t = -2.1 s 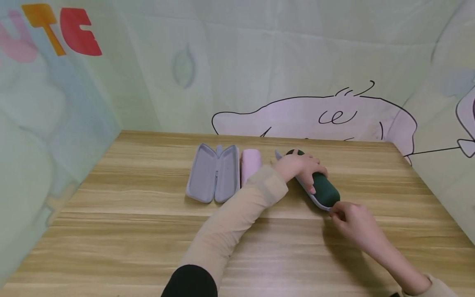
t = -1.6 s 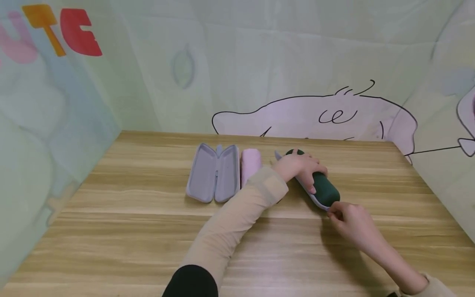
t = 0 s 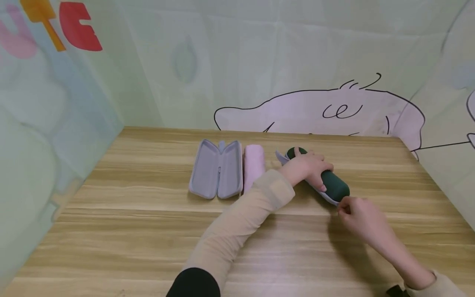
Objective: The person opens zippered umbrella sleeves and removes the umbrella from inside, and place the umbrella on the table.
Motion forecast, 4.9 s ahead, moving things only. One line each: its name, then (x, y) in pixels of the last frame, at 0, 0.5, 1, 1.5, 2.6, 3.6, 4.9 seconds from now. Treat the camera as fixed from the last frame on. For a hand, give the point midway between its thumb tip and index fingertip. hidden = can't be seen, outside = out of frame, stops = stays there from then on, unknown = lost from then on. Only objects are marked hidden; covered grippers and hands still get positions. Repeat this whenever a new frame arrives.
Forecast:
right hand: (328, 210) (334, 209) (332, 213) (331, 212) (320, 209) (315, 205) (302, 194)

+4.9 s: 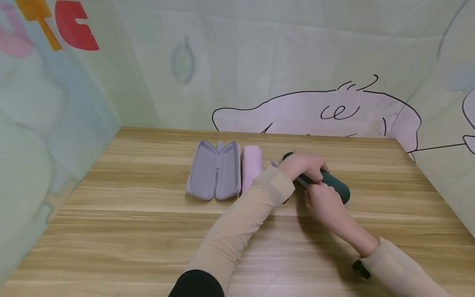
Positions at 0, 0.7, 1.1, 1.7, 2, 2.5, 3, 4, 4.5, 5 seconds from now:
left hand: (315, 176) (315, 174) (315, 174) (312, 178) (309, 182) (308, 182) (312, 180) (313, 177) (313, 178) (332, 172)
right hand: (300, 196) (292, 190) (292, 189) (298, 196) (305, 198) (321, 184) (327, 175) (324, 175) (325, 182) (329, 185)

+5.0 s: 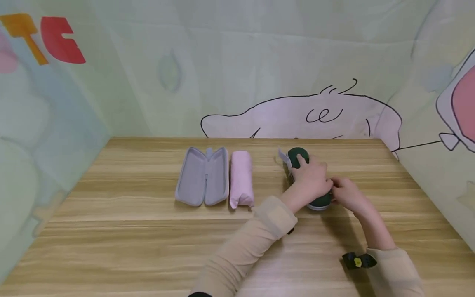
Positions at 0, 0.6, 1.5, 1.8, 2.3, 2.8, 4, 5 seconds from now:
dark green zippered umbrella case: (309, 178) (308, 179) (305, 179) (305, 178) (304, 179) (302, 179) (293, 181) (289, 181)
dark green folded umbrella: hidden hidden hidden hidden (314, 183) (314, 183) (314, 183) (296, 180)
left hand: (317, 173) (312, 169) (311, 169) (308, 169) (303, 167) (295, 166) (275, 170) (267, 177)
right hand: (315, 186) (313, 189) (311, 186) (310, 185) (309, 184) (310, 179) (296, 174) (288, 181)

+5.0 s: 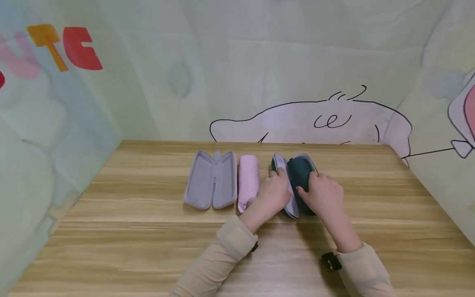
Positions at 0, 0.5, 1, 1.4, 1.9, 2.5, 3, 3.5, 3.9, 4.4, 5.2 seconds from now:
dark green folded umbrella: (304, 184) (304, 183) (303, 184) (303, 183) (304, 178) (319, 173) (329, 172) (335, 174) (337, 178) (336, 182) (337, 185)
right hand: (296, 185) (294, 189) (294, 187) (294, 184) (294, 180) (308, 171) (318, 169) (323, 171) (324, 174) (324, 178) (325, 181)

